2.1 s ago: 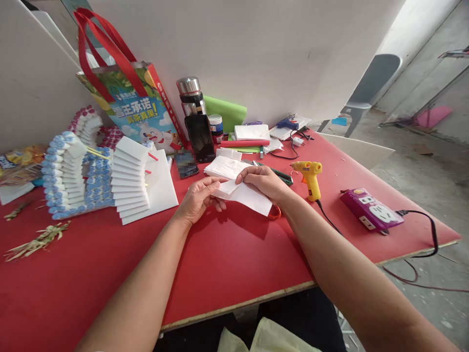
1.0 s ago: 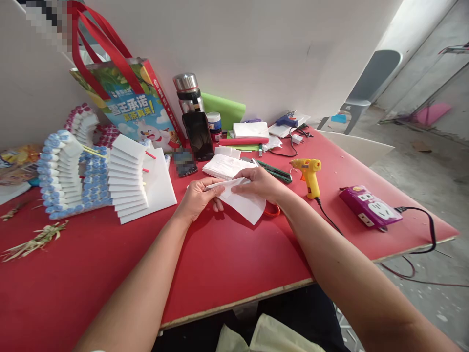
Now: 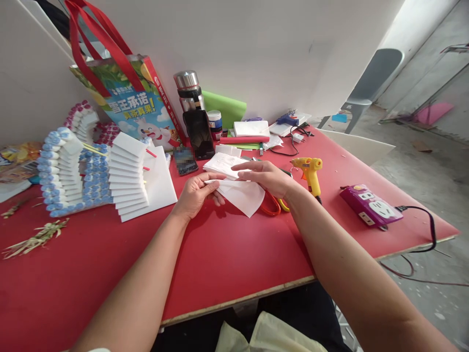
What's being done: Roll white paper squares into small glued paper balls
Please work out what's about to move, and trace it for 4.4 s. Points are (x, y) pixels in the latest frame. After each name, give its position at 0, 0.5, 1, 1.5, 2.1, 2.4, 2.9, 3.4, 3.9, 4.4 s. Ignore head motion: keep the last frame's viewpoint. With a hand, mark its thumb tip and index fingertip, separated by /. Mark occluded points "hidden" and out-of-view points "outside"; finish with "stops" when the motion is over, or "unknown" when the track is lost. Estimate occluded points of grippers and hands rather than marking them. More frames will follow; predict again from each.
white paper square: (240, 195) (242, 193) (236, 195) (240, 198) (262, 209) (259, 210) (228, 184) (230, 185) (224, 185) (228, 182)
left hand: (222, 183)/(225, 178) (221, 181)/(226, 181) (207, 179)/(209, 180) (226, 190)/(226, 189) (230, 188)/(230, 188) (226, 186)/(229, 185) (226, 181)/(228, 184) (231, 188)/(228, 198) (222, 179)/(227, 195) (223, 182)/(221, 191)
right hand: (240, 177)/(232, 175) (241, 185)/(227, 183) (258, 159)/(247, 158) (217, 192)/(223, 200) (225, 188)/(234, 196) (227, 185)/(232, 191) (230, 186)/(234, 195) (232, 189)/(240, 194) (231, 187)/(234, 196) (230, 183)/(231, 183)

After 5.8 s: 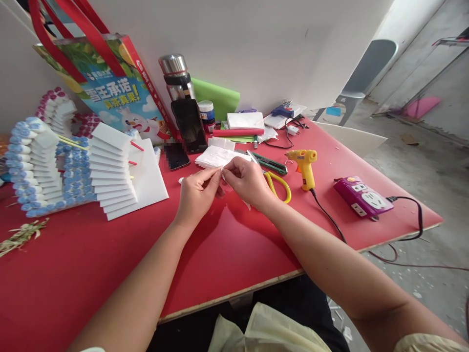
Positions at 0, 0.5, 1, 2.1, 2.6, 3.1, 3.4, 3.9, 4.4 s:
white paper square: (223, 174) (223, 173) (222, 174) (237, 195) (235, 190) (236, 198) (237, 198) (237, 192) (239, 191)
right hand: (227, 173)/(227, 178) (228, 176)/(228, 179) (227, 175)/(225, 178) (219, 175)/(222, 176) (222, 174)/(225, 176) (223, 176)/(225, 182) (224, 176)/(227, 182) (226, 175)/(226, 180) (229, 159)/(224, 177)

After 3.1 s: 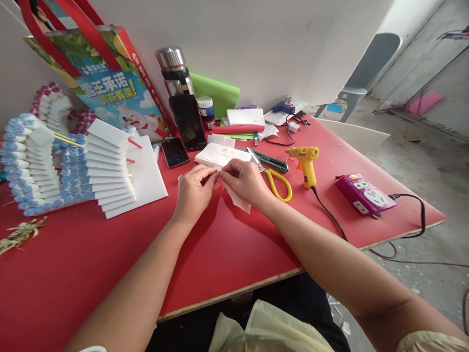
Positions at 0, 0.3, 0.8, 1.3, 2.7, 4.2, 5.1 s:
white paper square: (236, 196) (237, 196) (237, 190) (240, 189) (238, 196) (239, 196) (236, 180)
right hand: (223, 173)/(225, 179) (224, 173)/(227, 179) (225, 172)/(226, 178) (229, 156)/(224, 174) (224, 174)/(225, 179) (222, 170)/(230, 177) (222, 167)/(223, 172)

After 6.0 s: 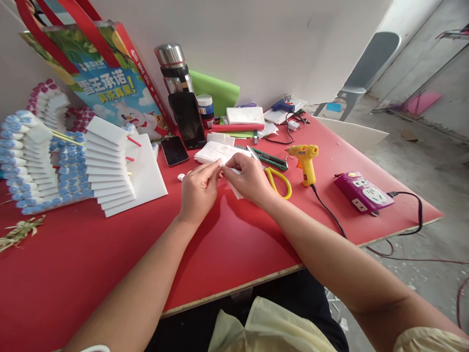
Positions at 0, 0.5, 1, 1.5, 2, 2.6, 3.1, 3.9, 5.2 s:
white paper square: (233, 185) (236, 184) (233, 183) (235, 184) (233, 186) (236, 178) (224, 174) (220, 172) (230, 183)
left hand: (222, 171)/(225, 162) (225, 176)/(226, 171) (225, 174)/(222, 168) (228, 179)/(226, 168) (227, 179)/(224, 173) (224, 175)/(221, 169) (224, 172)/(220, 169) (224, 173)/(222, 169) (228, 176)/(224, 173)
right hand: (224, 169)/(229, 174) (224, 175)/(228, 179) (224, 173)/(227, 177) (227, 176)/(227, 181) (226, 176)/(229, 181) (226, 162)/(221, 177) (221, 171)/(223, 183) (224, 169)/(224, 181) (221, 174)/(224, 179)

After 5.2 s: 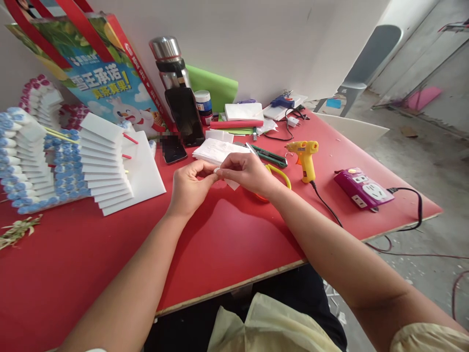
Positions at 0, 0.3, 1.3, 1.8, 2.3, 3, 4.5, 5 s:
white paper square: (229, 180) (229, 179) (226, 175) (230, 173) (227, 169) (224, 168) stops
left hand: (227, 173)/(222, 170) (223, 169)/(224, 172) (225, 170)/(224, 169) (220, 168)/(219, 166) (219, 166)/(220, 166) (222, 168)/(218, 166) stops
right hand: (220, 172)/(223, 176) (220, 170)/(224, 175) (224, 171)/(226, 175) (230, 151)/(222, 171) (223, 163)/(221, 170) (226, 171)/(230, 177) (229, 158)/(221, 170) (224, 167)/(223, 172)

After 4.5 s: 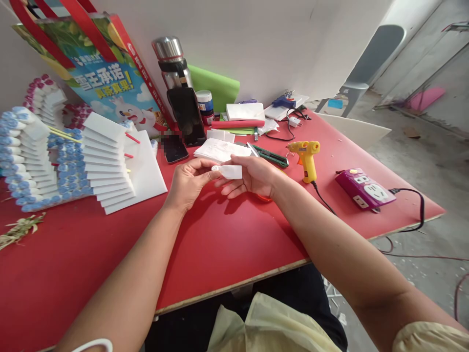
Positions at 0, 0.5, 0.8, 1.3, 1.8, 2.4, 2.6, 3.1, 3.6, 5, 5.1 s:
white paper square: (228, 171) (225, 170) (219, 169) (220, 167) (217, 172) (218, 169) (219, 171) (221, 170) (219, 168) stops
left hand: (223, 171)/(218, 166) (224, 171)/(221, 167) (223, 171)/(220, 166) (224, 170)/(218, 166) (225, 177)/(216, 171) (225, 173)/(217, 170) (228, 176)/(222, 170) (226, 170)/(229, 169) (224, 170)/(224, 166) stops
right hand: (230, 157)/(222, 169) (225, 166)/(224, 172) (221, 170)/(225, 175) (225, 169)/(229, 174) (224, 173)/(223, 178) (226, 171)/(224, 176) (226, 173)/(223, 178) (227, 170)/(229, 177) (224, 169)/(226, 176) (227, 168)/(231, 176) (227, 169)/(231, 178)

